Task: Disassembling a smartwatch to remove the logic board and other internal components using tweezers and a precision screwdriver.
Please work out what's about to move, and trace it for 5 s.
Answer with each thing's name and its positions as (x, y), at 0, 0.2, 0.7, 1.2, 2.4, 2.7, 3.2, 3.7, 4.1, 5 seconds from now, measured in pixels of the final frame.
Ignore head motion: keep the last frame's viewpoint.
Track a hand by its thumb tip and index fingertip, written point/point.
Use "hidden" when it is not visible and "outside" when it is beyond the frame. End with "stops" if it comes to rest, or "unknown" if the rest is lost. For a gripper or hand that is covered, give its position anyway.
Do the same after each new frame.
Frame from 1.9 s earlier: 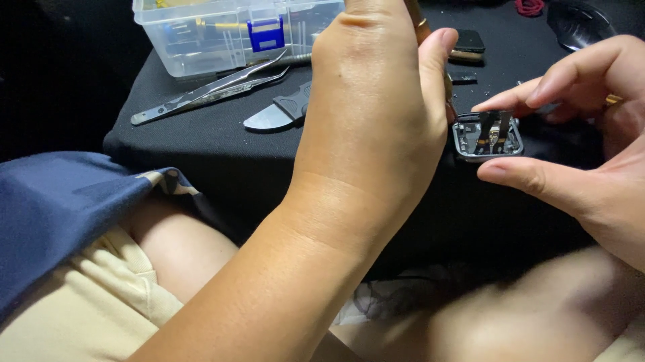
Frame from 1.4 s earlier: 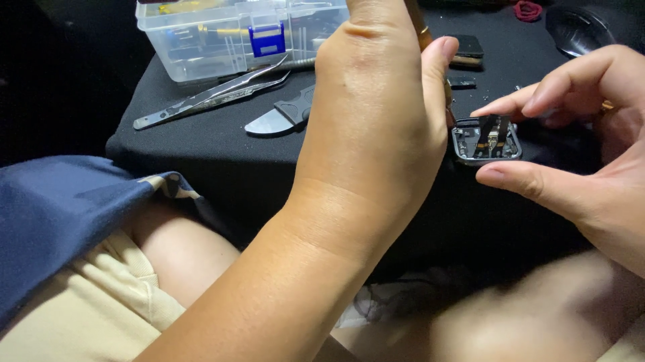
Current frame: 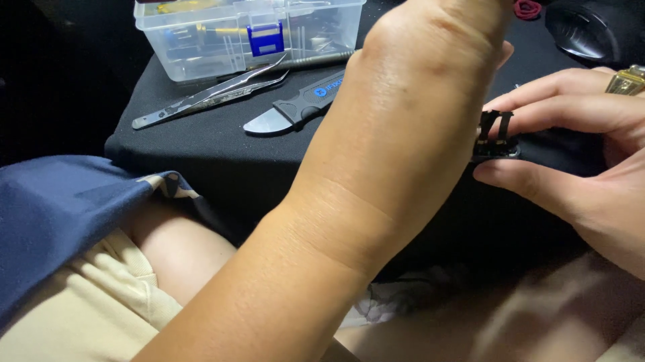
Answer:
gold precision screwdriver: hidden hidden (491, 11) (484, 51) (494, 13) (498, 20) (484, 21) (483, 19) (488, 16) (438, 49)
left hand: (500, 66)/(525, 14) (481, 54)/(525, 4) (506, 27)/(487, 24) (500, 15)/(515, 10) (503, 22)/(490, 23) (512, 42)/(499, 22) (499, 40)/(473, 36) (482, 30)/(478, 20) (495, 30)/(467, 43) (432, 9)/(425, 28)
right hand: (475, 165)/(487, 133) (479, 163)/(483, 131) (477, 162)/(475, 133) (476, 157)/(468, 136) (486, 159)/(468, 138) stops

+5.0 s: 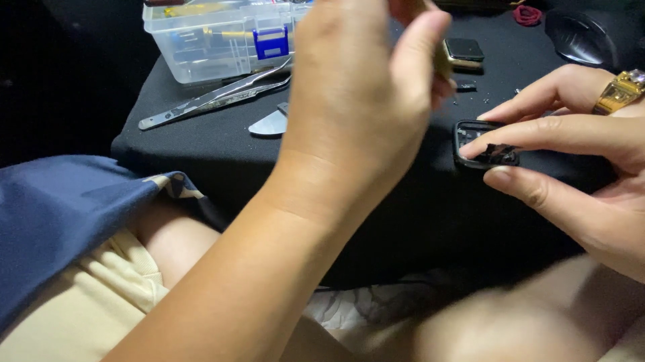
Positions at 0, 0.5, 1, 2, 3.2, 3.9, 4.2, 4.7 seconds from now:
gold precision screwdriver: (441, 55) (373, 22) (328, 21) (381, 35) (359, 37) (362, 39) (362, 40) (437, 17)
left hand: (436, 17)/(429, 35) (378, 29)/(385, 61) (329, 35)/(328, 45) (385, 19)/(391, 37) (365, 39)/(366, 48) (392, 24)/(369, 63) (393, 26)/(371, 71) (456, 4)/(434, 20)

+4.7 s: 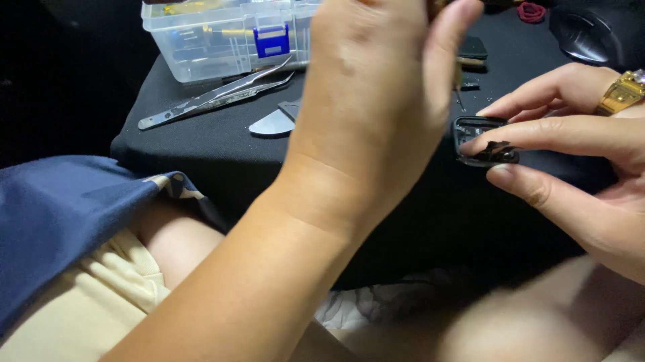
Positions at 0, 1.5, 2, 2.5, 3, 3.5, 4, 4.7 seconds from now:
gold precision screwdriver: (440, 15) (502, 20) (484, 19) (484, 22) (490, 18) (484, 19) (462, 18) outside
left hand: (460, 2)/(437, 18) (492, 35)/(495, 22) (500, 28)/(457, 50) (498, 25)/(480, 32) (506, 32)/(476, 40) (496, 35)/(472, 32) (489, 32)/(456, 27) outside/(427, 7)
right hand: (492, 166)/(469, 142) (489, 159)/(484, 141) (491, 160)/(463, 136) (489, 162)/(465, 139) (495, 160)/(474, 142) (495, 164)/(478, 146) (494, 165)/(479, 146) (481, 168)/(491, 144)

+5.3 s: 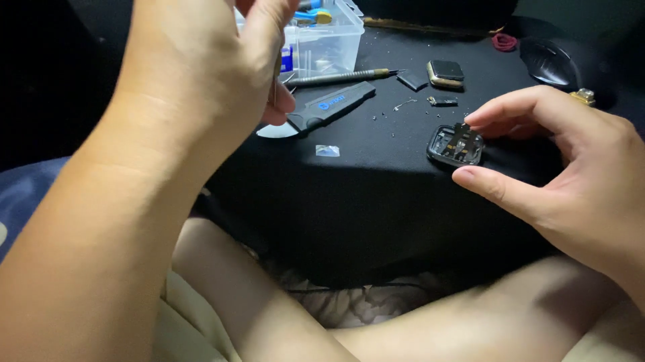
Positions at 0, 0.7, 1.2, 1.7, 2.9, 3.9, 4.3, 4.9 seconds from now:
gold precision screwdriver: (276, 75) (309, 94) (262, 118) stops
curved steel tweezers: hidden hidden (258, 101) (361, 72) (406, 128) (404, 128) (405, 126) (392, 122)
left hand: outside/(283, 20) (305, 90)/(310, 92) (240, 103)/(240, 108) (334, 84)/(356, 57) (391, 126)/(401, 132) (385, 122)/(401, 133) (383, 122)/(401, 133) (374, 124)/(394, 130)
right hand: (455, 172)/(473, 121) (456, 173)/(463, 120) (453, 170)/(462, 129) (456, 167)/(467, 128) (456, 173)/(468, 122) (456, 171)/(467, 122) (458, 172)/(466, 122) (456, 169)/(461, 133)

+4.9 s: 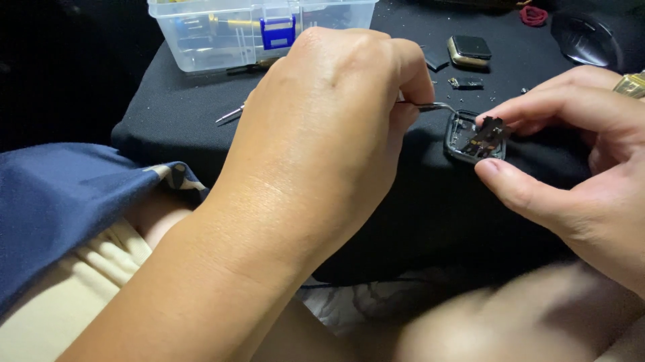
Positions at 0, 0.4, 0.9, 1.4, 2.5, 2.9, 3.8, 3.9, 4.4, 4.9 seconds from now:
curved steel tweezers: (415, 106) (415, 105) (432, 96) (421, 60) (521, 41) (540, 64) (459, 90) (454, 89) (432, 83) (413, 48)
open smartwatch case: (476, 138) (476, 139) (478, 142) (478, 142) (478, 142) (478, 142) (475, 139) (473, 137) (461, 124) (469, 130)
thin metal bracket strip: hidden (459, 122) (486, 101) hidden (611, 30) (613, 29) (521, 103) (524, 103) (523, 103) (507, 101)
left hand: (388, 106)/(411, 114) (395, 104)/(418, 110) (425, 101)/(444, 103) (455, 61)/(467, 43) (519, 48)/(544, 84) (534, 67)/(551, 113) (492, 179)/(425, 127) (479, 168)/(424, 124) (469, 147)/(405, 118) (448, 56)/(424, 60)
right hand: (477, 159)/(485, 117) (474, 157)/(475, 120) (514, 102)/(495, 90) (560, 69)/(557, 77) (624, 59)/(603, 84) (633, 60)/(602, 80) (532, 117)/(537, 120) (535, 117)/(538, 119) (532, 115)/(532, 118) (519, 113)/(524, 110)

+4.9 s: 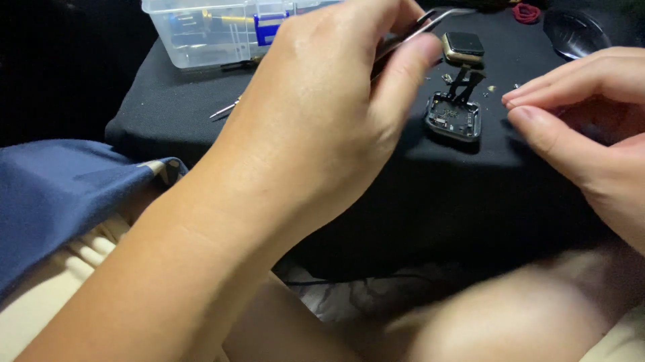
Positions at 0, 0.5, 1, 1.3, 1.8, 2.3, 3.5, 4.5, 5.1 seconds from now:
curved steel tweezers: (403, 40) (457, 75) (496, 82) (495, 87) (425, 83) (463, 96) (433, 96) stops
thin metal bracket strip: (499, 95) (483, 110) (488, 108) (491, 108) (495, 107) (501, 108) (453, 108) (447, 106) hidden
left hand: (437, 47)/(414, 52) (460, 94)/(423, 95) (472, 94)/(466, 94) (481, 85)/(466, 90) (442, 83)/(442, 86) (449, 95)/(445, 101) (402, 79)/(404, 100) (380, 80)/(389, 104) (399, 82)/(398, 117)
right hand: (511, 107)/(515, 104) (496, 105)/(496, 106) (535, 88)/(508, 113) (532, 86)/(515, 125) (527, 90)/(508, 128) (529, 91)/(510, 129) (460, 141)/(521, 71) (465, 142)/(497, 87) (467, 139)/(511, 85)

